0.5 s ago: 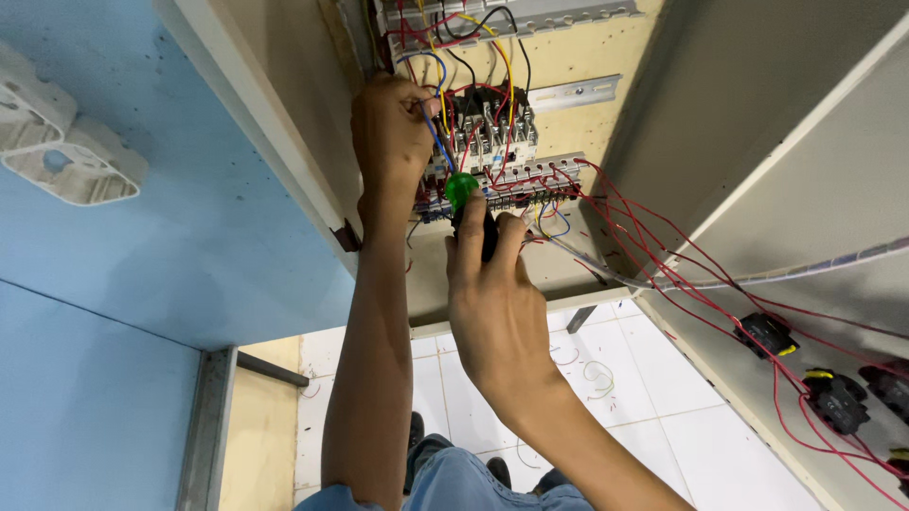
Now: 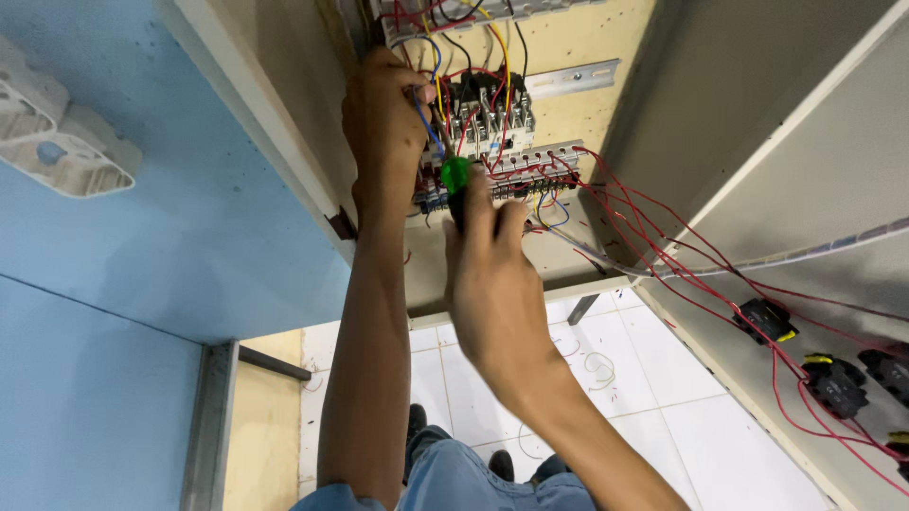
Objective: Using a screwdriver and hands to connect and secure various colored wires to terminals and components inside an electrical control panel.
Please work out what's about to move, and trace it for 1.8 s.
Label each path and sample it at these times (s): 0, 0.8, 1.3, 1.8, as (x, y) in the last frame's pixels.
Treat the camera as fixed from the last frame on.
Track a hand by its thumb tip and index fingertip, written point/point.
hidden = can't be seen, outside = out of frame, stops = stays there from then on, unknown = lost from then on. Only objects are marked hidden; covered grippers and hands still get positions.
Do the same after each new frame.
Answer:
left hand: (417, 96)/(421, 94) (429, 92)/(419, 83) (404, 114)/(407, 86) (400, 78)/(411, 76)
right hand: (447, 226)/(476, 171) (462, 211)/(504, 193) (456, 212)/(479, 160) (439, 245)/(473, 188)

